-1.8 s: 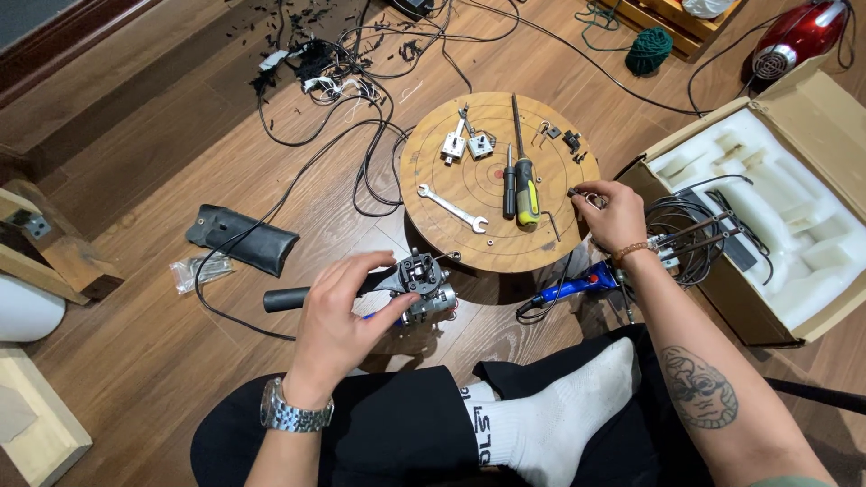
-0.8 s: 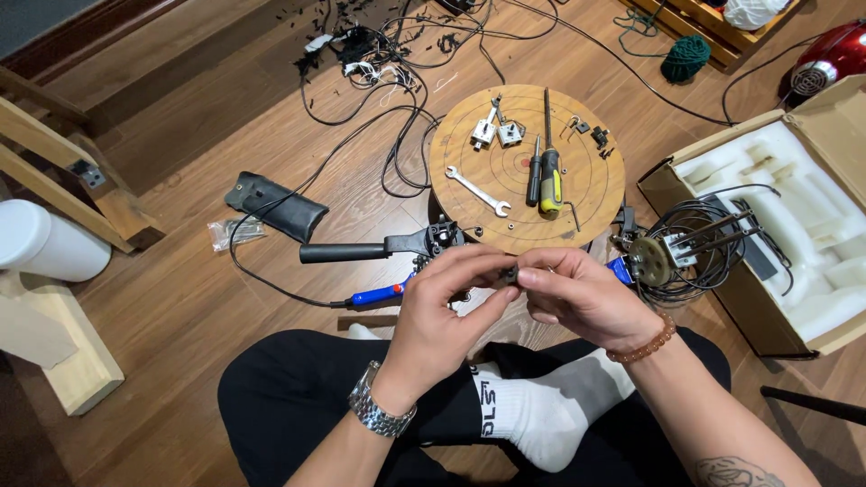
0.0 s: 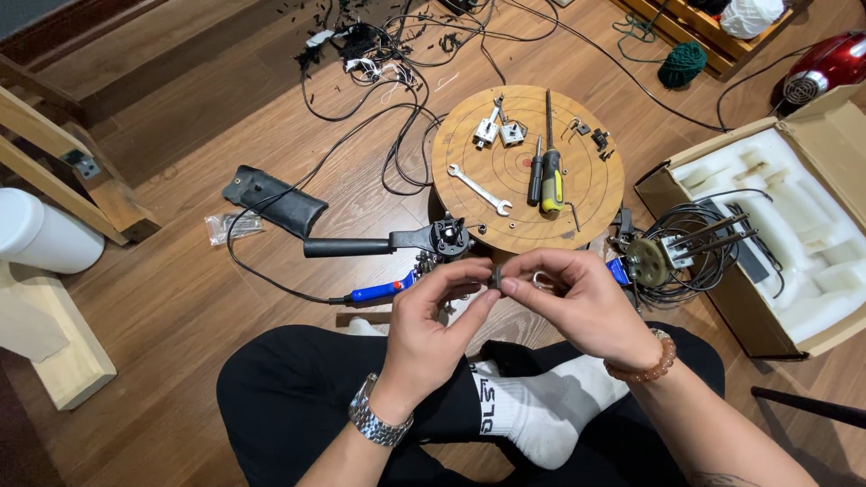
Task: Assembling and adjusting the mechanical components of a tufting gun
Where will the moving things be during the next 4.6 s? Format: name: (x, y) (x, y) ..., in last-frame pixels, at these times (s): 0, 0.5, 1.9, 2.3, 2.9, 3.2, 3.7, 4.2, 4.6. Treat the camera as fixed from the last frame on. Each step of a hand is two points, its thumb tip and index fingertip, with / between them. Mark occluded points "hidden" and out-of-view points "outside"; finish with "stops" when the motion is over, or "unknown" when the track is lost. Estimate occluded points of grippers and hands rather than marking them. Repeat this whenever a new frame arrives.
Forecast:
small gray metal clamp block: (495, 277) (418, 264) (425, 246) (426, 250) (423, 249) (418, 240) (426, 232) stops
U-shaped metal wire foot: (541, 281) hidden (464, 223) (465, 225) (452, 228) stops
left hand: (496, 293)/(487, 270) (419, 278)/(408, 262) (430, 262)/(427, 233) (433, 264)/(429, 237) (427, 264)/(425, 239) (418, 254)/(414, 229) (424, 245)/(419, 219) (425, 243)/(423, 215) (417, 237)/(420, 216)
right hand: (504, 285)/(496, 274) (495, 265)/(482, 284) (472, 214)/(465, 210) (468, 235)/(461, 214) (430, 244)/(421, 210) (430, 240)/(420, 211) (440, 241)/(425, 212) stops

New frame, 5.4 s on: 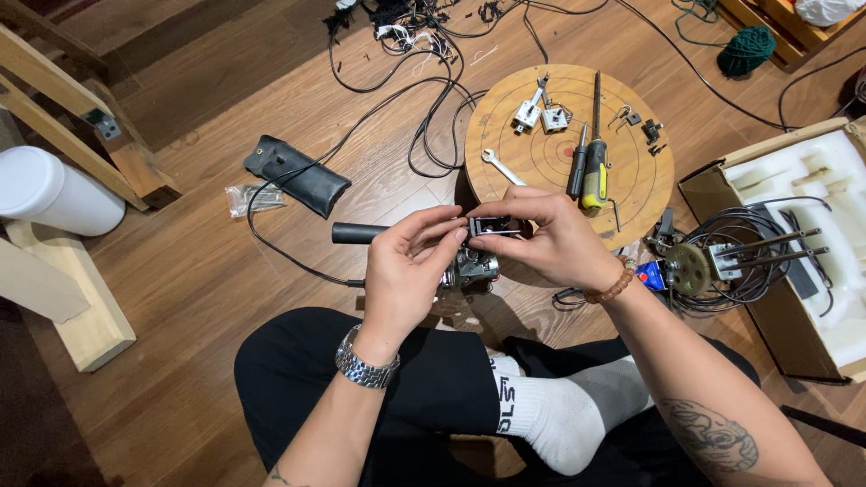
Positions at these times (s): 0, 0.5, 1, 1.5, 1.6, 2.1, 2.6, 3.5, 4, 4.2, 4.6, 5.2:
left hand: (465, 232)/(460, 205) (463, 234)/(451, 202) (463, 234)/(447, 199) (452, 223)/(439, 198) (456, 225)/(443, 199) (462, 229)/(442, 191) stops

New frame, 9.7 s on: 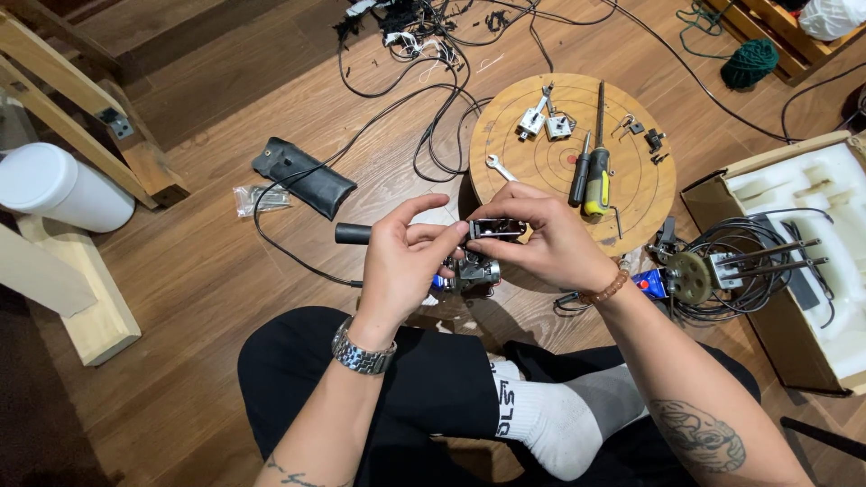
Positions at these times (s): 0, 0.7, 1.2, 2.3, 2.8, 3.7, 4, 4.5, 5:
tufting gun with black side handle and blue grip: (471, 261) (471, 261) (471, 261) (470, 261) (451, 240) (431, 225) (435, 226) (442, 218) (437, 215)
small gray metal clamp block: (474, 229) (474, 229) (474, 229) (470, 225) (446, 207) (431, 188) (440, 199) hidden hidden
U-shaped metal wire foot: (503, 229) (504, 229) (503, 229) (500, 221) (474, 193) (455, 166) (465, 175) stops
left hand: (465, 226)/(446, 198) (466, 227)/(448, 195) (466, 231)/(443, 184) (464, 231)/(439, 174) (417, 246)/(404, 191) (412, 239)/(407, 220) (410, 232)/(408, 209) (403, 197)/(434, 171) (443, 218)/(441, 165)
right hand: (475, 246)/(470, 218) (475, 246)/(471, 217) (476, 245)/(471, 218) (470, 243)/(460, 216) (451, 216)/(444, 197) (435, 202)/(421, 183) (452, 218)/(427, 181) (641, 178)/(638, 176) (626, 223)/(632, 224)

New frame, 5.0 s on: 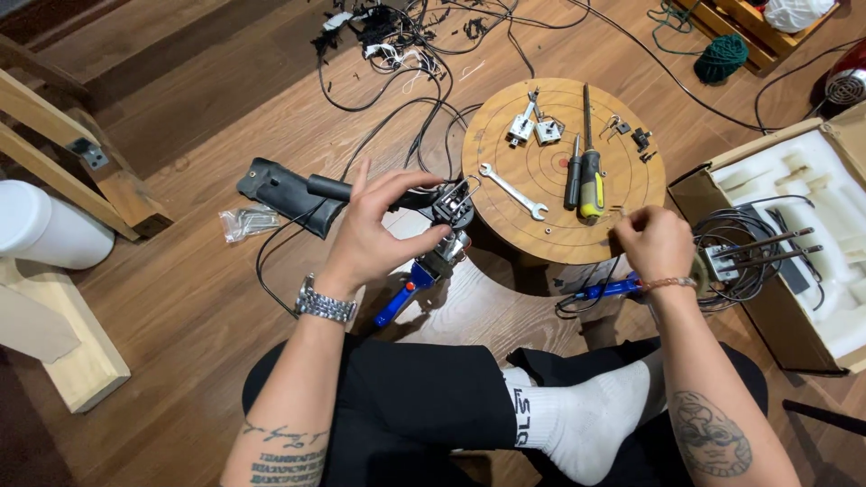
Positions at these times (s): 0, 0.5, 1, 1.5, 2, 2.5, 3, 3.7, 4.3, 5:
tufting gun with black side handle and blue grip: (441, 234) (434, 228) stops
small L-shaped hex key: (621, 215) (483, 249) (426, 244) (415, 244) (418, 244) (416, 240) (413, 236) (418, 241) (427, 244) (429, 243)
left hand: (447, 237)/(442, 182) (465, 229)/(435, 207) (459, 222)/(436, 211) (457, 225)/(438, 210) (456, 226)/(436, 213) (453, 228)/(436, 210) (448, 229)/(437, 206) (457, 222)/(436, 213) (457, 222)/(434, 211) (444, 236)/(438, 209)
right hand: (620, 223)/(626, 224) (498, 267)/(491, 249) (450, 258)/(442, 250) (441, 255)/(435, 254) (442, 254)/(436, 254) (441, 252)/(441, 252) (436, 243)/(446, 255) (444, 253)/(461, 272) (448, 254)/(450, 271) (449, 254)/(426, 249)

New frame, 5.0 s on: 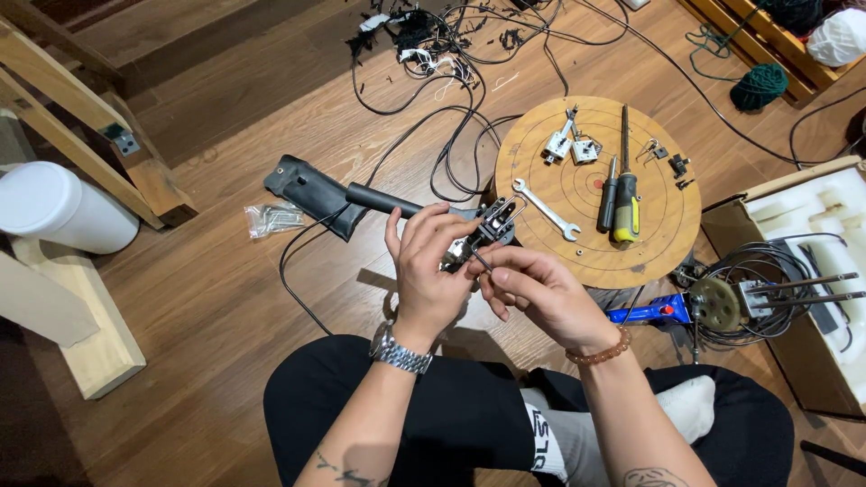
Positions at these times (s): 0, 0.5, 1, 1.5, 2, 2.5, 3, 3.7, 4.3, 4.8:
small L-shaped hex key: (480, 261) (471, 249) (469, 246) (470, 242) (470, 241) (467, 240) (472, 250) (481, 274) (609, 257) (613, 256)
left hand: (485, 251)/(482, 224) (492, 260)/(479, 223) (490, 250)/(482, 220) (488, 248)/(483, 215) (488, 247)/(482, 215) (485, 244)/(483, 211) (472, 239)/(481, 212) (469, 234)/(480, 212) (508, 258)/(480, 182) (420, 239)/(405, 236)
right hand: (492, 271)/(467, 263) (492, 273)/(463, 250) (491, 273)/(459, 247) (485, 276)/(457, 241) (484, 275)/(455, 241) (480, 276)/(457, 237) (480, 264)/(461, 250) (482, 296)/(465, 274) (613, 271)/(615, 266) (613, 269)/(618, 266)

